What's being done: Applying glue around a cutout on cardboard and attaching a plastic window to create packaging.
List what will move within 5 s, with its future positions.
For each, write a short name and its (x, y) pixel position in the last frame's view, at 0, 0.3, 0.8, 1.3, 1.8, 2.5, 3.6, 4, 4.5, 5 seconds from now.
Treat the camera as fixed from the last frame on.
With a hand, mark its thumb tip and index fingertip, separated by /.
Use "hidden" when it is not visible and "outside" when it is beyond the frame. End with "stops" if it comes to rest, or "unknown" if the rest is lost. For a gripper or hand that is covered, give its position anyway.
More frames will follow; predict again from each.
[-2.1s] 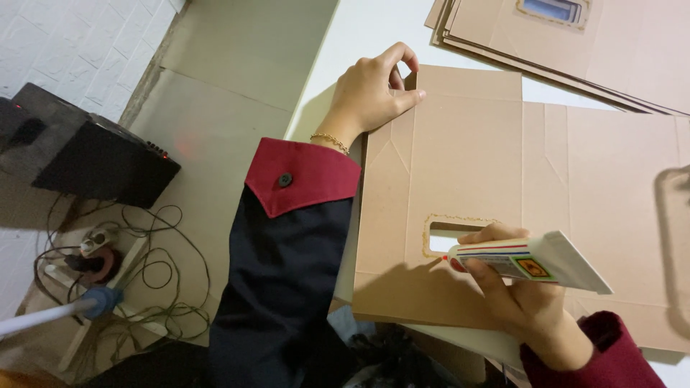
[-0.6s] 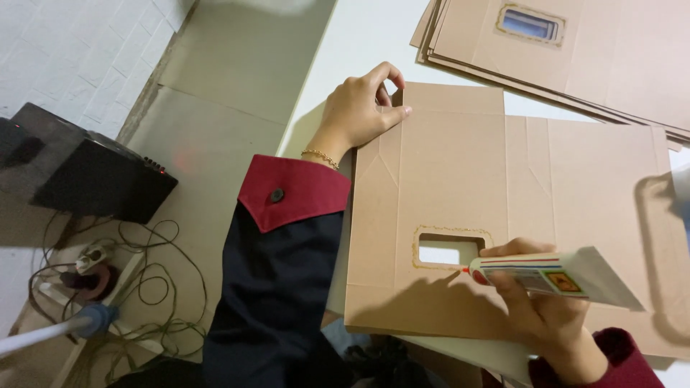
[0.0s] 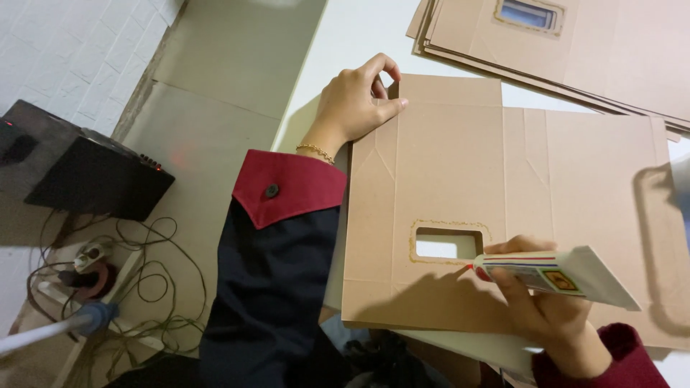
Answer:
Castol glue tube with red nozzle: (550, 272) (552, 267) (578, 272) (576, 259) (623, 258) (584, 240) (666, 279) outside outside outside
brown cardboard box blank with cutout: (510, 216) (509, 216) (511, 217) (510, 218) (520, 223) (518, 226) (521, 231) (512, 231) (512, 234) (518, 237)
right hand: (496, 264)/(483, 265) (499, 262)/(492, 262) (520, 258)/(514, 261) (521, 249)/(513, 260) (575, 247)/(561, 240) (536, 232)/(529, 237) (618, 299)/(659, 242) outside outside outside

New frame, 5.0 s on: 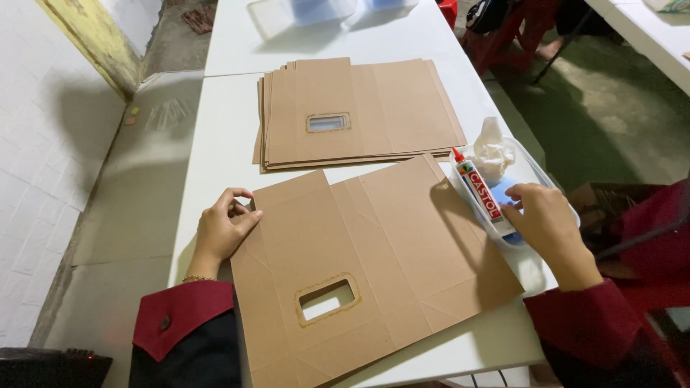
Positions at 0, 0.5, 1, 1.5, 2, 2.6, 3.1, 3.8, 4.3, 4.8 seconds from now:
clear plastic window piece: hidden hidden (510, 215) (472, 220) (316, 287) (321, 296) (328, 299) (331, 298) (331, 300) (325, 298)
left hand: (258, 214)/(252, 201) (258, 214)/(252, 200) (258, 214)/(251, 200) (230, 196)/(232, 186) (276, 290)/(280, 295) (270, 316)/(271, 302) (290, 329)/(280, 302) (293, 326)/(284, 302) stops
right hand: (505, 209)/(507, 195) (511, 205)/(533, 219) (505, 201)/(514, 204) (484, 209)/(481, 207) (340, 287)/(327, 249) (341, 279)/(337, 274) (343, 280)/(336, 273) (340, 281)/(336, 275) (347, 275)/(342, 267) (312, 335)/(307, 289)

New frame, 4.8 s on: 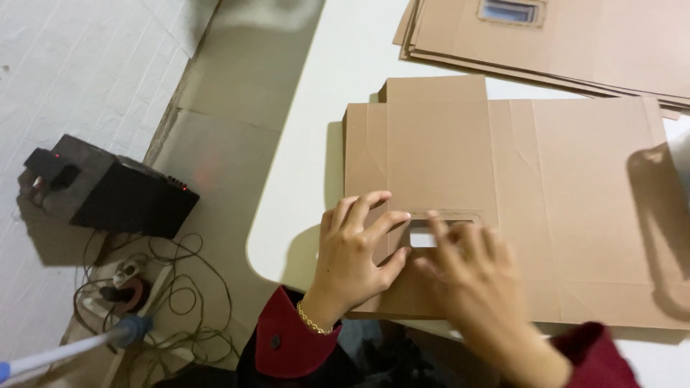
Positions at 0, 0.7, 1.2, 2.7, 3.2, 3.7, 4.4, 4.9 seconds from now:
left hand: (404, 247)/(407, 221) (408, 246)/(406, 217) (406, 247)/(406, 218) (511, 307)/(486, 265) (494, 314)/(470, 254) (463, 301)/(451, 250) (426, 258)/(413, 215) (417, 319)/(409, 272)
right hand: (417, 264)/(432, 215) (445, 258)/(461, 213) (519, 253)/(495, 218) (528, 238)/(484, 220) (505, 238)/(482, 221) (478, 248)/(484, 224) (478, 248)/(484, 226) (485, 255)/(482, 224)

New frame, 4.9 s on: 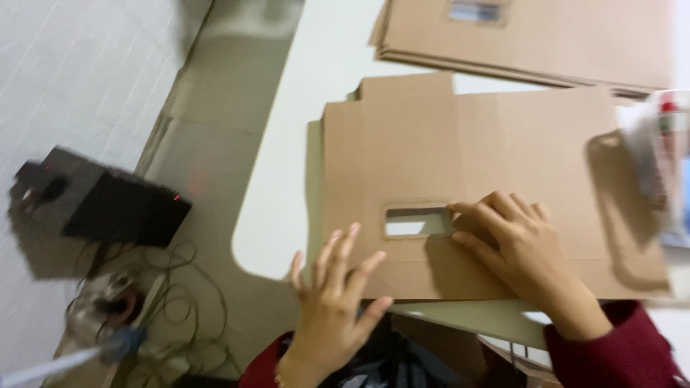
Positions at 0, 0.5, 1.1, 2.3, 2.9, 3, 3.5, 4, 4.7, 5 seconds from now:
Castol glue tube with red nozzle: (670, 153) (670, 153) (670, 153) (659, 150) outside (634, 178) (530, 145) (508, 163) (446, 202) (452, 209)
brown cardboard box blank with cutout: (479, 192) (479, 192) (488, 193) outside (511, 25) stops
clear plastic window piece: (418, 220) (418, 220) (424, 218) outside (467, 16) stops
left hand: (389, 297)/(383, 256) (344, 296)/(321, 239) (337, 270)/(320, 216) outside/(379, 14) (374, 24)/(365, 37) (356, 43)/(353, 61) (342, 55)/(346, 79) (341, 52)/(348, 78) stops
right hand: (455, 238)/(451, 209) (623, 311)/(676, 272) (638, 301)/(674, 284) (649, 160)/(657, 149) outside (623, 209)/(629, 148) (544, 166)/(566, 127) (514, 120)/(483, 136) (402, 213)/(401, 208) (406, 213)/(410, 215)

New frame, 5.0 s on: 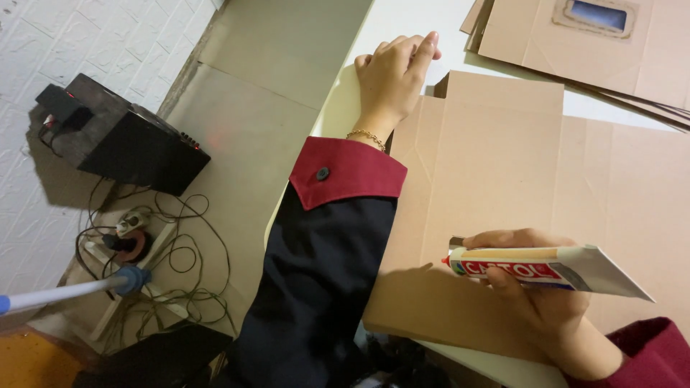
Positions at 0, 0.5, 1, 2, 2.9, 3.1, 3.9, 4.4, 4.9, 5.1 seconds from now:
Castol glue tube with red nozzle: (544, 269) (534, 278) (526, 271) (525, 253) (536, 241) (534, 239) (544, 241) (550, 242) (559, 242) (566, 241)
right hand: (490, 266)/(487, 264) (479, 275)/(485, 258) (474, 269)/(465, 251) (471, 254)/(467, 236) (489, 239)/(495, 226) (487, 237)/(488, 226) (501, 237)/(502, 226) (507, 239)/(504, 225) (513, 239)/(517, 226) (521, 236)/(516, 225)

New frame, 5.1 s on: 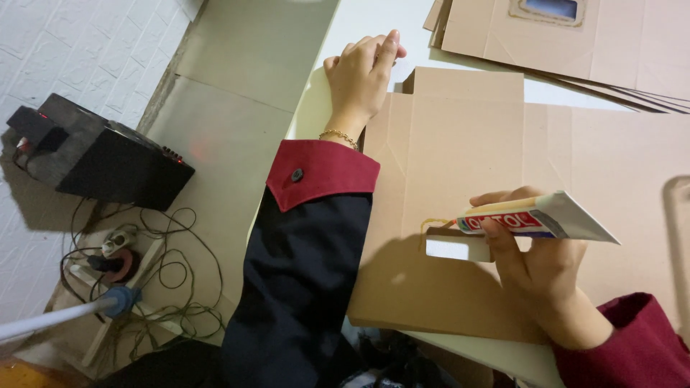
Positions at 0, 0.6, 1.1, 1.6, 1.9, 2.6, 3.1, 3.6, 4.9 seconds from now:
Castol glue tube with red nozzle: (533, 219) (545, 219) (549, 218) (561, 219) (570, 220) (583, 218) (594, 219) (600, 220) (598, 240)
right hand: (490, 218)/(487, 207) (504, 219)/(495, 208) (506, 218)/(501, 208) (515, 219)/(513, 209) (526, 217)/(518, 212) (538, 212)/(526, 210) (547, 212)/(538, 212) (552, 211)/(542, 211) (553, 232)/(545, 235)

